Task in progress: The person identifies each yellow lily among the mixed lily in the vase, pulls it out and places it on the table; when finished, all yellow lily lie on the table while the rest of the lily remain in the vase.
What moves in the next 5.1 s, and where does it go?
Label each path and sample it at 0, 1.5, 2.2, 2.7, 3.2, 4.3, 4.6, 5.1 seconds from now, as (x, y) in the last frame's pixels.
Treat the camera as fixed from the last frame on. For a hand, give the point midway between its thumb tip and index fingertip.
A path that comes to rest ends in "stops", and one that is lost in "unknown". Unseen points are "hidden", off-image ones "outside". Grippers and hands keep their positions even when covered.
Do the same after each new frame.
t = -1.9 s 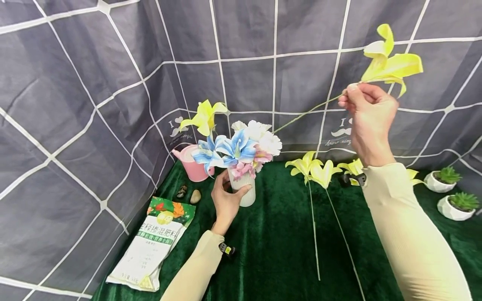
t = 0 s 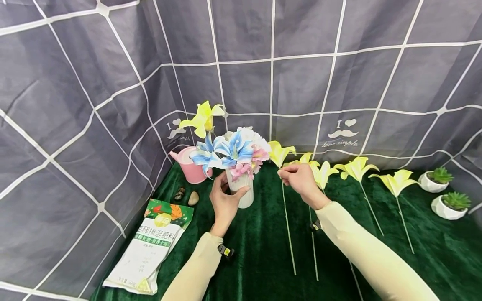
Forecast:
yellow artificial lily: (279, 155) (272, 169) stops
yellow artificial lily: (204, 119) (204, 119) (204, 119) (204, 119) (205, 119) (213, 108) (223, 97) (235, 85)
right hand: (281, 172) (280, 187) (268, 137) (224, 125) (221, 137) (224, 136) (229, 128) (236, 116)

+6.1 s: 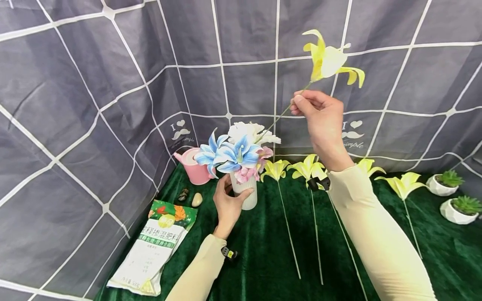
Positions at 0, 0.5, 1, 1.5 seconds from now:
yellow artificial lily: (326, 64) (408, 65) outside (431, 138)
right hand: (296, 96) (354, 93) (427, 118) (420, 173)

